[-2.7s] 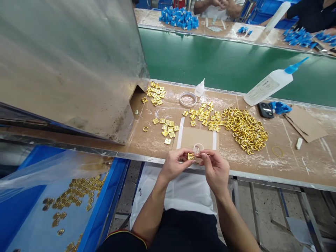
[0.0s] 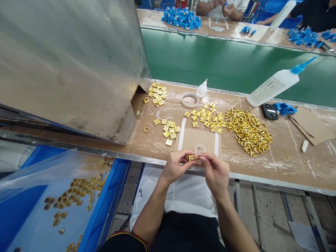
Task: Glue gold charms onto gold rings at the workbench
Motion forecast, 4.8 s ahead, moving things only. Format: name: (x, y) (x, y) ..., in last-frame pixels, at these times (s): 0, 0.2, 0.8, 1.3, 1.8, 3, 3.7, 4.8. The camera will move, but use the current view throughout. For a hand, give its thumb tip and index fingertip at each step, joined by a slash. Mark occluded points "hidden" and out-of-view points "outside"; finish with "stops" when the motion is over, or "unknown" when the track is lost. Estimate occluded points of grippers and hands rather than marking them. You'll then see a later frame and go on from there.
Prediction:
thin glue applicator stick: (198, 157) (198, 158) (202, 149) (207, 148) (201, 157) (199, 158) stops
right hand: (201, 156)/(196, 157) (201, 156)/(196, 158) (206, 147)/(200, 149) (210, 147)/(205, 151) (208, 153)/(203, 155) (203, 156)/(197, 157) stops

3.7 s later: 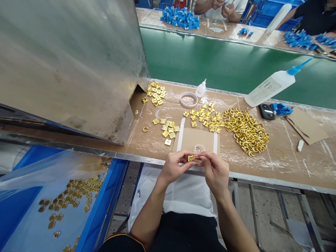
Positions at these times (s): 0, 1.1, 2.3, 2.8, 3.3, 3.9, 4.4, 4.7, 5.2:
thin glue applicator stick: (198, 157) (198, 158) (208, 151) (203, 149) (202, 148) (200, 159) stops
right hand: (202, 155)/(197, 158) (202, 156)/(196, 159) (210, 151)/(205, 152) (207, 148)/(202, 149) (205, 148)/(200, 149) (204, 156)/(198, 157) (202, 157)/(196, 159) stops

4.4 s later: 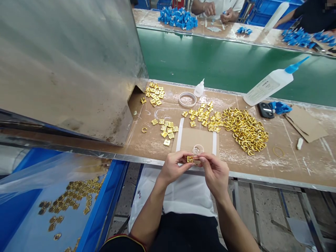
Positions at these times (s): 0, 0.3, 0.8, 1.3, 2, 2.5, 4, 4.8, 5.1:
square gold charm: (190, 159) (190, 159) (190, 159) (190, 159) (189, 158) (183, 159) (31, 241) (198, 192) (192, 183)
gold ring: hidden hidden hidden hidden hidden hidden hidden (220, 195) (217, 184)
left hand: (197, 163)/(194, 157) (196, 163)/(195, 156) (195, 163)/(195, 156) (195, 163)/(195, 156) (194, 161)/(195, 154) (187, 166)/(186, 153) outside/(53, 218) (205, 211)/(204, 170) (196, 195)/(195, 170)
right hand: (201, 157)/(195, 159) (200, 157)/(194, 159) (201, 156)/(195, 159) (202, 156)/(196, 160) (210, 152)/(205, 154) (210, 152)/(211, 142) outside (232, 203)/(219, 178) (218, 188)/(210, 173)

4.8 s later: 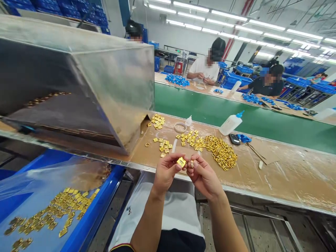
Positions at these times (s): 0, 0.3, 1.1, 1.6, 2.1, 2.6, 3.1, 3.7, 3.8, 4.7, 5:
square gold charm: (181, 162) (179, 165) (173, 165) (176, 166) (176, 165) (175, 165) (171, 162) (181, 171) (183, 172) (177, 169) (174, 169)
gold ring: (191, 165) (192, 165) (177, 164) (178, 165) (178, 164) (177, 163) (174, 163) (182, 166) (183, 167) (180, 166) (177, 168)
left hand: (183, 166)/(185, 155) (181, 169)/(181, 159) (177, 169)/(177, 160) (180, 170)/(180, 161) (180, 170)/(180, 162) (180, 169)/(179, 161) (169, 163)/(175, 159) (177, 162)/(187, 171) (179, 165)/(187, 168) (175, 168)/(179, 171) (172, 164)/(175, 173)
right hand: (194, 162)/(192, 160) (192, 164)/(189, 162) (178, 165)/(175, 161) (181, 167)/(177, 164) (181, 166)/(177, 164) (178, 165)/(175, 165) (181, 166)/(181, 157) (182, 169)/(180, 169) (184, 169)/(180, 170) (181, 171)/(185, 163) (179, 173)/(179, 163)

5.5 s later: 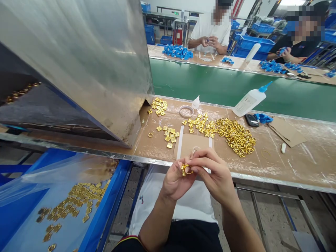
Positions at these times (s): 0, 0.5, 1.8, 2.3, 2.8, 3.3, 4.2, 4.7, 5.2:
square gold charm: (183, 170) (184, 171) (181, 172) (179, 176) (176, 170) (176, 170) (179, 174) stops
left hand: (184, 160)/(186, 171) (186, 160)/(189, 168) (182, 165)/(191, 166) (181, 168)/(190, 169) (179, 164)/(183, 167) (180, 165)/(182, 167) (181, 167)/(188, 171) (181, 167)/(186, 173) (182, 162)/(186, 169)
right hand: (191, 163)/(186, 164) (190, 164)/(186, 168) (188, 167)/(184, 170) (188, 170)/(182, 174) (185, 172)/(183, 172) (186, 171)/(185, 178) (188, 169)/(185, 174) (188, 168)/(184, 174) (185, 179)/(183, 165)

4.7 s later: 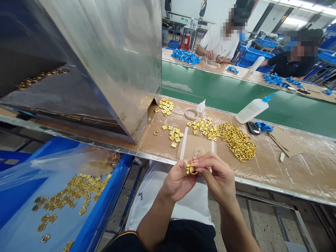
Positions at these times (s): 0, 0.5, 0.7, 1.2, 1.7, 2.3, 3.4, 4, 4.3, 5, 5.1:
thin glue applicator stick: hidden hidden hidden hidden hidden hidden hidden (235, 150) (222, 156) (202, 151) (201, 149)
square gold charm: (164, 127) (164, 127) (164, 127) (164, 127) (164, 127) (164, 127) (164, 127) (172, 126) (185, 143) (192, 149) (192, 149)
left hand: (192, 162)/(194, 169) (191, 158)/(194, 166) (193, 161)/(196, 166) (192, 162)/(194, 162) (191, 159)/(191, 166) (195, 156)/(193, 166) (157, 138)/(161, 136) (168, 130)/(174, 129) (186, 145)/(184, 141) (193, 152)/(191, 149) (194, 152)/(192, 148)
right hand: (197, 165)/(193, 169) (195, 174)/(194, 161) (188, 176)/(189, 159) (188, 171)/(187, 160) (187, 171)/(186, 161) (188, 168)/(187, 159) (217, 119)/(218, 115) (236, 149)/(235, 152) (228, 155)/(221, 158) (204, 151)/(200, 151) (204, 149)/(199, 150)

